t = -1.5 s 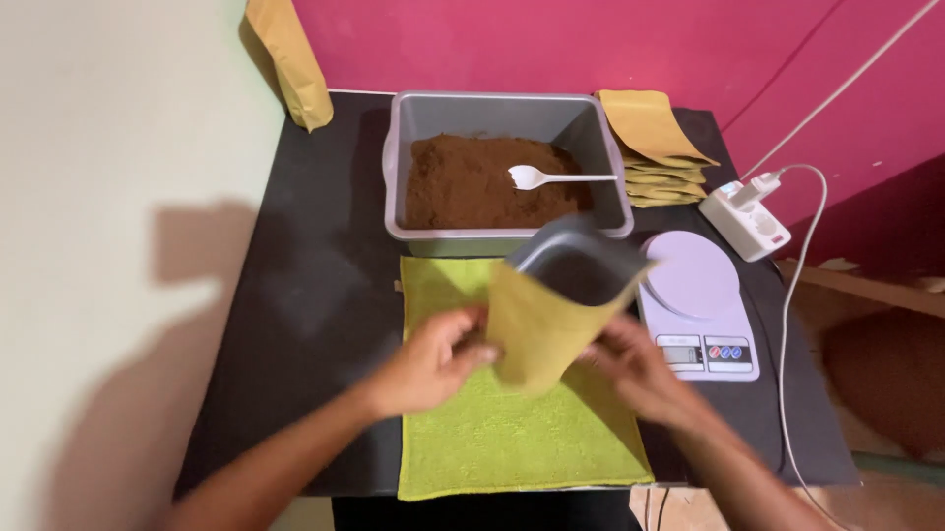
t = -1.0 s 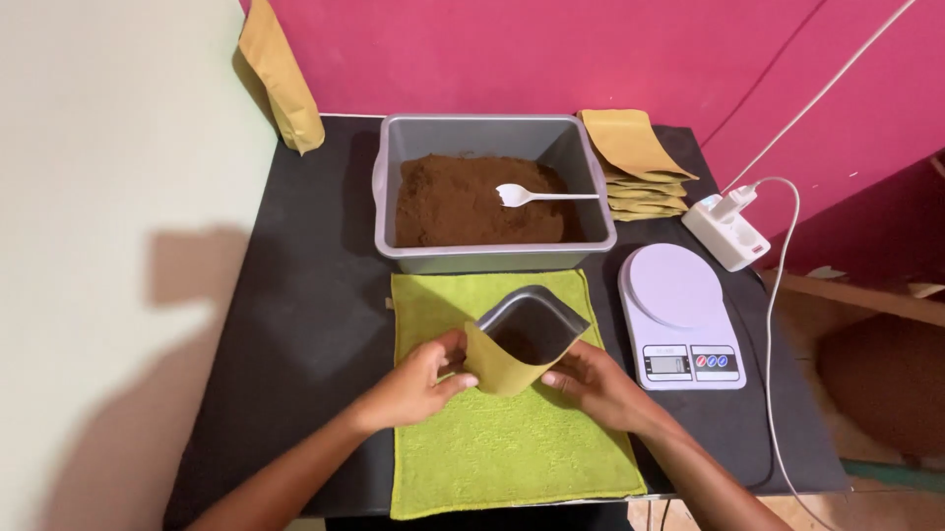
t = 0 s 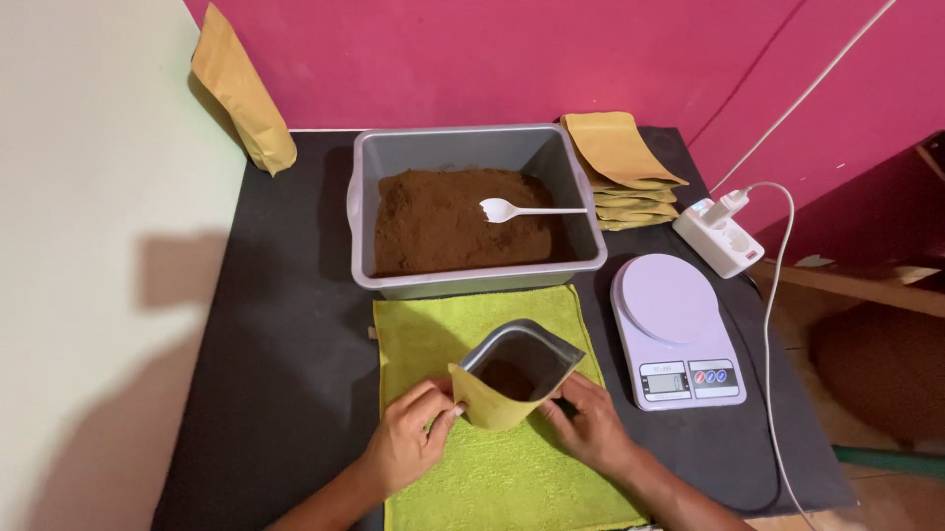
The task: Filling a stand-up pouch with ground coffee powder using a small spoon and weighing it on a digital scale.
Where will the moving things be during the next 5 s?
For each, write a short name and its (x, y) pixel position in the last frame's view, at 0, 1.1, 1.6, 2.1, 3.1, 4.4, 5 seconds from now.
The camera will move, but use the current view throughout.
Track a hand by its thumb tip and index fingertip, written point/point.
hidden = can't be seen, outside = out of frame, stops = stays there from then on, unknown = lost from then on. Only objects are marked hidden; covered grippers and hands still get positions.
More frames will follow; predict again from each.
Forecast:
left hand: (458, 409)/(452, 417) (457, 406)/(452, 406) (454, 408)/(455, 405) (463, 405)/(459, 409) (473, 374)/(467, 374) (449, 404)/(448, 403) (457, 406)/(451, 411)
right hand: (529, 405)/(526, 400) (518, 416)/(525, 395) (532, 410)/(527, 395) (535, 411)/(539, 385) (559, 365)/(557, 355) (527, 405)/(526, 391) (523, 406)/(531, 397)

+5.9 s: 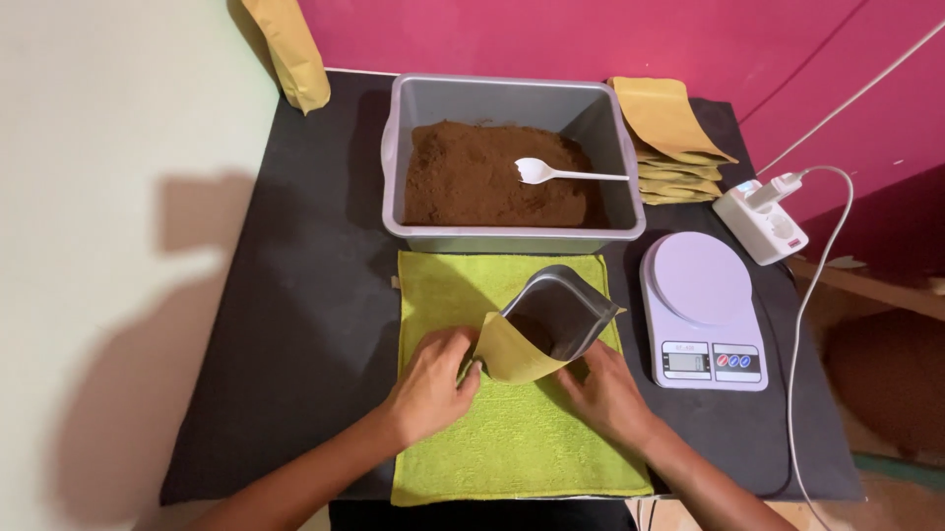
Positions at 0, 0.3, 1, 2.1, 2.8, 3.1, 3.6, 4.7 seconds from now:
kraft paper stand-up pouch: (543, 329) (581, 292) (547, 324) (686, 255) (572, 274) (549, 301) (565, 267) (550, 301)
left hand: (474, 367)/(476, 345) (484, 333)/(491, 328) (475, 357)/(485, 341) (497, 276)/(518, 241) (476, 313)/(491, 307) (480, 327)/(491, 312) (476, 313)/(491, 305) (479, 330)/(494, 314)
right hand: (541, 371)/(544, 351) (575, 338)/(575, 327) (545, 358)/(538, 347) (583, 342)/(579, 331) (575, 330)/(574, 319) (545, 359)/(546, 340) (582, 325)/(577, 318) (576, 350)/(575, 339)

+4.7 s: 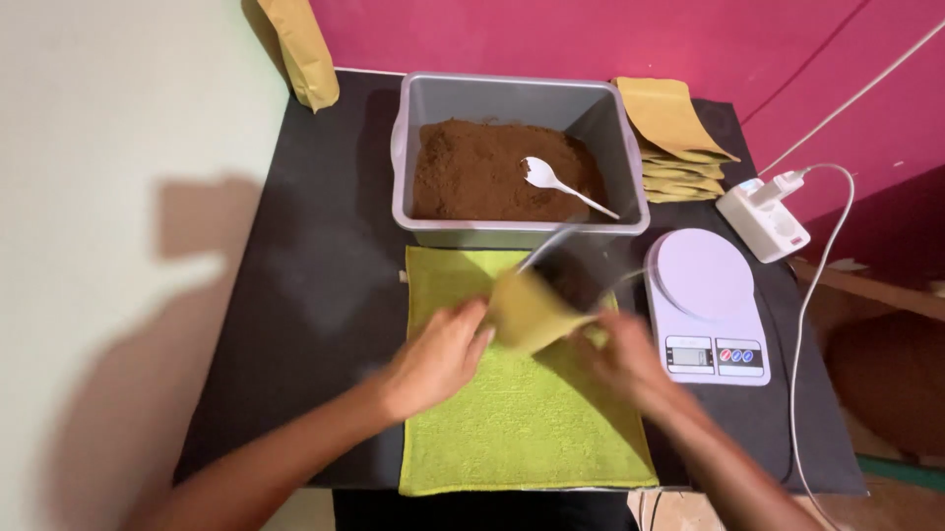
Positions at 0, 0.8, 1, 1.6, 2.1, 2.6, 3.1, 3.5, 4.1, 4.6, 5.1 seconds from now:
kraft paper stand-up pouch: (552, 298) (569, 265) (540, 295) (646, 262) (553, 271) (541, 311) (546, 336) (554, 304) (516, 337) (526, 341) (532, 333)
left hand: (483, 326)/(497, 310) (490, 308)/(507, 292) (478, 340)/(483, 321) (490, 296)/(520, 277) (485, 315)/(494, 308) (485, 349)/(487, 329) (526, 384)/(526, 304) (532, 365)/(540, 243) (468, 306)/(461, 311) (478, 315)/(471, 326) (463, 323)/(459, 320)
right hand: (578, 346)/(577, 336) (566, 335)/(567, 337) (547, 344)/(542, 336) (557, 348)/(561, 335) (575, 311)/(570, 306) (545, 363)/(528, 339) (562, 378)/(574, 310) (564, 376)/(576, 244) (471, 307)/(438, 265) (538, 327)/(520, 282) (594, 339)/(617, 315)

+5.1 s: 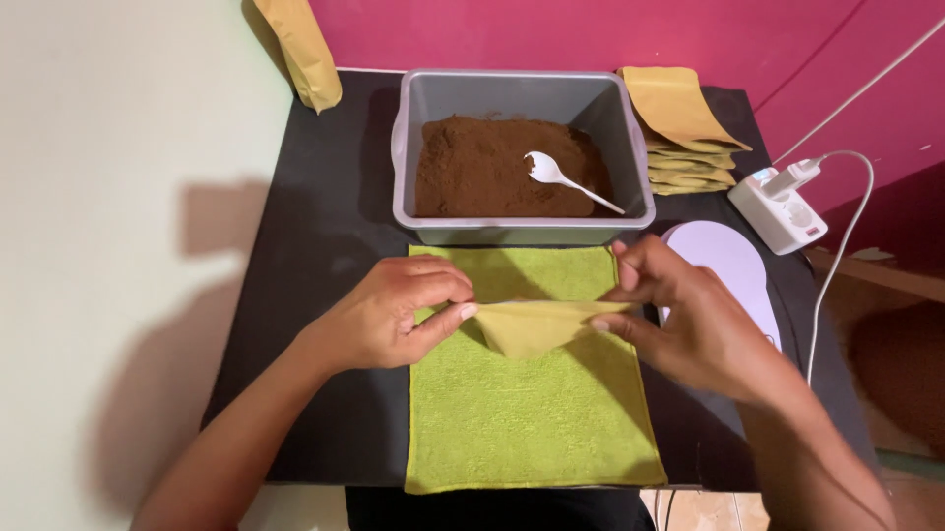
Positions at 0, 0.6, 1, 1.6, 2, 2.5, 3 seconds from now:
kraft paper stand-up pouch: (537, 323) (548, 340) (542, 371) (520, 308) (500, 329) (240, 198) (360, 47)
left hand: (467, 313)/(463, 311) (501, 339)/(494, 346) (481, 389)/(482, 386) (509, 376)/(499, 309) (493, 390)/(493, 307) (322, 256)/(280, 239) (403, 105)/(366, 97)
right hand: (601, 328)/(624, 304) (615, 361)/(661, 361) (637, 408)/(670, 420) (552, 365)/(566, 288) (539, 358)/(533, 324) (551, 357)/(553, 304) (544, 358)/(541, 319)

